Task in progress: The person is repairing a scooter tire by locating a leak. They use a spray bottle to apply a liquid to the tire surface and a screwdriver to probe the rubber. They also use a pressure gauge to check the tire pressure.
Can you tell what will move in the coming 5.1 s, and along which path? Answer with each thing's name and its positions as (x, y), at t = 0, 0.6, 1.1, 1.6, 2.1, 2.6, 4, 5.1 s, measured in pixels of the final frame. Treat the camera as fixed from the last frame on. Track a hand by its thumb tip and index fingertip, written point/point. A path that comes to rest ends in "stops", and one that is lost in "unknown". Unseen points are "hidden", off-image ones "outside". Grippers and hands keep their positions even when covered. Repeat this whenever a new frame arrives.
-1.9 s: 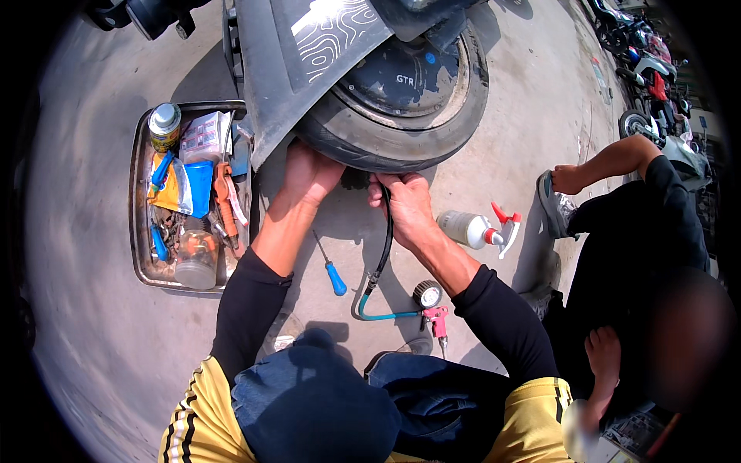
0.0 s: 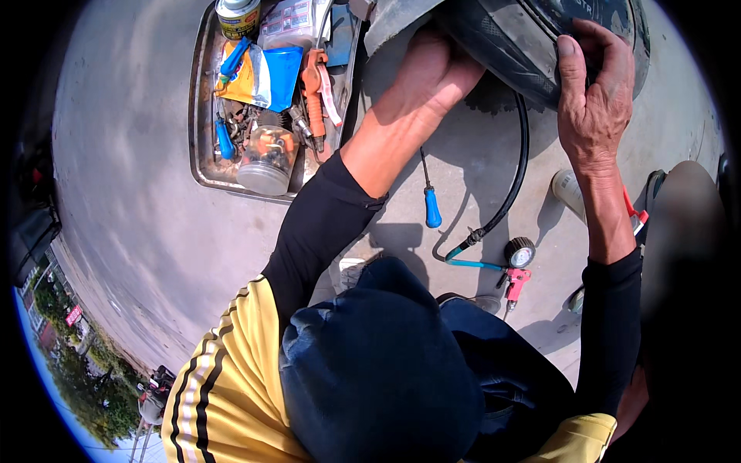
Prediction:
black and teal air hose with gauge and pink inflator: (475, 237) (476, 237) (476, 237) (476, 237) (477, 236) (453, 247) (382, 219) (382, 219)
scooter wheel with black tire: (553, 35) (550, 31) (552, 30) (552, 32) (552, 33) (557, 30) (629, 55) (629, 55)
clear plastic jar: (267, 161) (267, 161) (267, 161) (267, 161) (267, 161) (267, 161) (276, 148) (205, 131)
left hand: (444, 7)/outside (448, 10)/(468, 2) (455, 10)/(473, 2) (457, 12)/(472, 3) (460, 15)/(472, 5) (431, 18)/(447, 7) (262, 129)/(237, 103) (309, 150)/(298, 154)
right hand: (560, 39)/(575, 22) (563, 41)/(577, 22) (562, 39)/(575, 22) (560, 41)/(575, 22) (562, 40)/(575, 21) (512, 122)/(518, 70) (430, 246)/(428, 209) (442, 216)/(443, 180)

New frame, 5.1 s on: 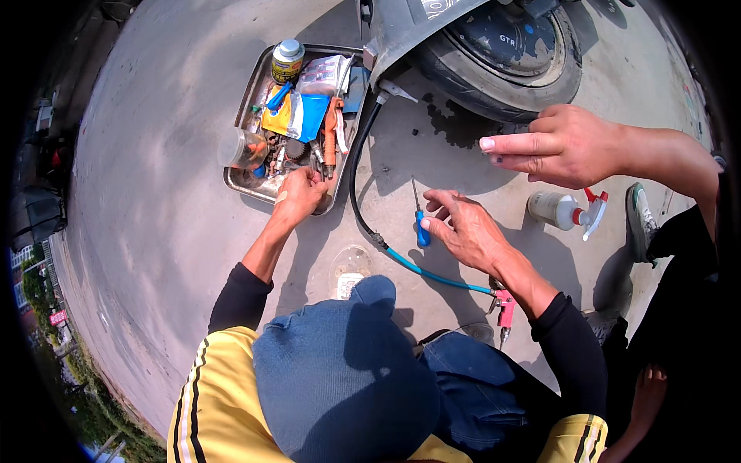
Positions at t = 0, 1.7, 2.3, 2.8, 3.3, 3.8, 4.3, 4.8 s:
scooter wheel with black tire: (500, 52) (500, 52) (500, 52) (527, 77) (528, 68) (502, 59) (510, 59) (529, 64)
long thin metal rod tool: hidden (419, 222) (433, 221) (457, 185) (481, 186) (459, 170) (482, 175) (488, 182)
left hand: (324, 183)/(314, 187) (439, 163)/(434, 151) (479, 163)/(480, 165) (432, 94)/(447, 78) (470, 102)/(481, 93) (449, 67)/(473, 72) (474, 76)/(499, 88) (471, 75)/(501, 89)
right hand: (428, 222)/(429, 197) (436, 248)/(425, 257) (440, 244)/(428, 240) (455, 199)/(449, 191) (483, 188)/(475, 182) (462, 173)/(453, 171) (483, 179)/(477, 175) (486, 190)/(477, 187)

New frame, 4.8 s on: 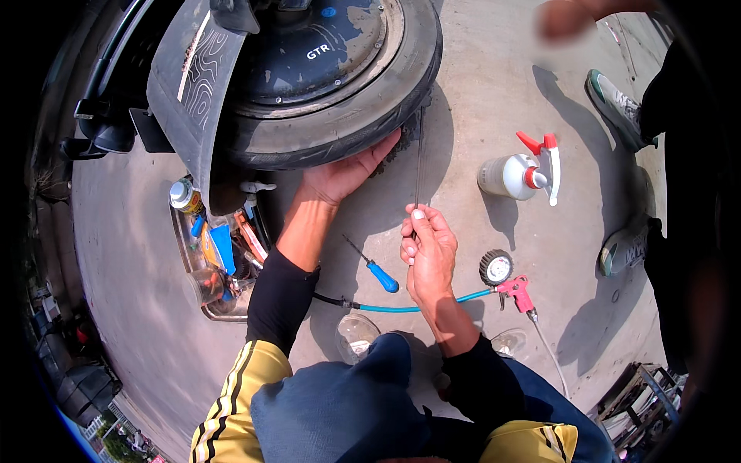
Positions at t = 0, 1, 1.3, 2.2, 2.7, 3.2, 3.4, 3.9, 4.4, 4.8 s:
scooter wheel with black tire: (326, 75) (323, 72) (328, 71) (329, 87) (332, 85) (333, 81) (336, 85) (329, 89) (308, 89) (312, 87)
long thin metal rod tool: (417, 197) (412, 202) (411, 201) (400, 209) (409, 204) (415, 203) (415, 201) (400, 205) (409, 209) (399, 208)
left hand: (330, 103)/(371, 92) (335, 90)/(379, 76) (320, 95)/(362, 79) (219, 160)/(252, 111) (305, 96)/(358, 69) (334, 72)/(381, 52) (303, 94)/(352, 67) (225, 158)/(254, 113) (307, 161)/(330, 130) (280, 156)/(303, 118)
right hand: (418, 209)/(410, 208) (413, 213)/(403, 212) (412, 218)/(404, 216) (403, 222)/(396, 221) (410, 217)/(403, 215) (416, 220)/(408, 219) (418, 219)/(410, 218) (405, 222)/(396, 221) (407, 211)/(401, 210) (399, 216)/(392, 215)

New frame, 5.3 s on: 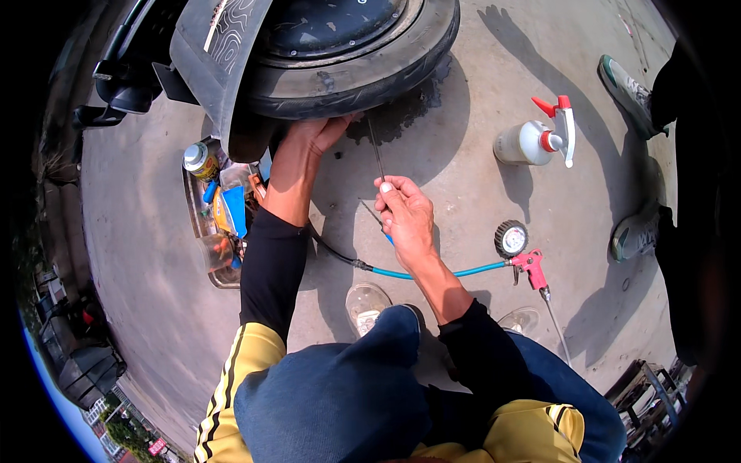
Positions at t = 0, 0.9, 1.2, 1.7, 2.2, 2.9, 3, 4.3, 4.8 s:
scooter wheel with black tire: (345, 44) (343, 57) (344, 59) (345, 61) (343, 65) (350, 55) (349, 54) (337, 72) (336, 71)
long thin metal rod tool: (381, 174) (368, 163) (369, 161) (371, 183) (370, 184) (356, 189) stops
left hand: (332, 75)/(346, 66) (321, 80)/(336, 70) (322, 78)/(340, 68) (304, 78)/(331, 68) (309, 76)/(326, 69) (312, 84)/(335, 75) (313, 85)/(335, 74) (328, 78)/(346, 69) (328, 81)/(339, 72)
right hand: (383, 183)/(375, 183) (369, 174)/(364, 176) (368, 170)/(366, 166) (378, 214)/(371, 216) (378, 219)/(372, 225) (357, 208)/(341, 219) (353, 211)/(343, 220) (361, 221)/(349, 238) (347, 221)/(348, 217)

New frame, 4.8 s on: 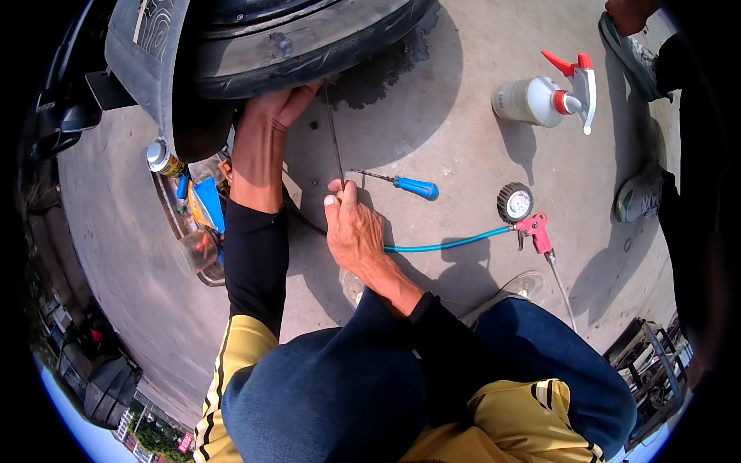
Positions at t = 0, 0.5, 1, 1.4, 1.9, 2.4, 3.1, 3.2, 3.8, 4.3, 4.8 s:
scooter wheel with black tire: (303, 31) (304, 29) (308, 22) (310, 22) (308, 22) (311, 11) (308, 14) stops
left hand: (295, 43)/(307, 32) (290, 47)/(303, 39) (293, 41)/(306, 32) (296, 41)/(309, 32) (295, 41)/(307, 32) (298, 43)/(310, 33) (302, 47)/(316, 38) (302, 47)/(317, 38) stops
right hand: (334, 196)/(334, 190) (339, 196)/(345, 201) (335, 192)/(342, 198) (337, 190)/(339, 193) (337, 187)/(338, 190) (337, 189)/(341, 193) (337, 187)/(346, 189) stops

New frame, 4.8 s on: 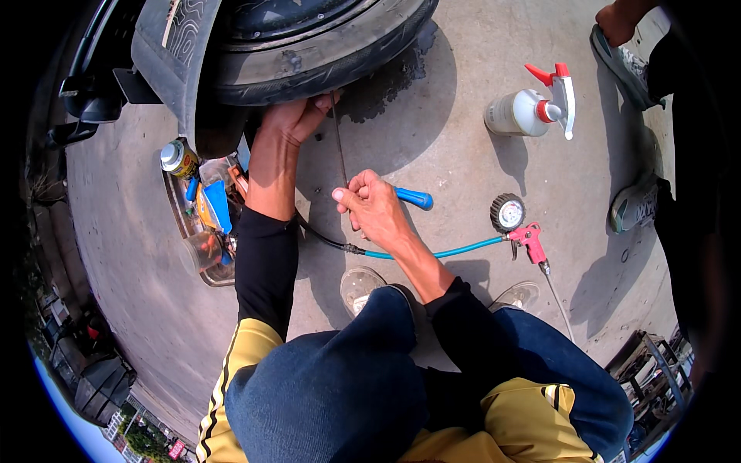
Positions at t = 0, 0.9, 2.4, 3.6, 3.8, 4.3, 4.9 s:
left hand: (318, 64)/(326, 61) (317, 63)/(328, 58) (317, 61)/(329, 59) (318, 61)/(327, 57) (318, 60)/(329, 56) (319, 60)/(333, 58) (326, 79)/(336, 74)
right hand: (336, 191)/(345, 194) (339, 191)/(349, 193) (337, 191)/(348, 195) (331, 192)/(344, 197) (329, 189)/(345, 193) (330, 189)/(347, 191) (338, 203)/(356, 207)

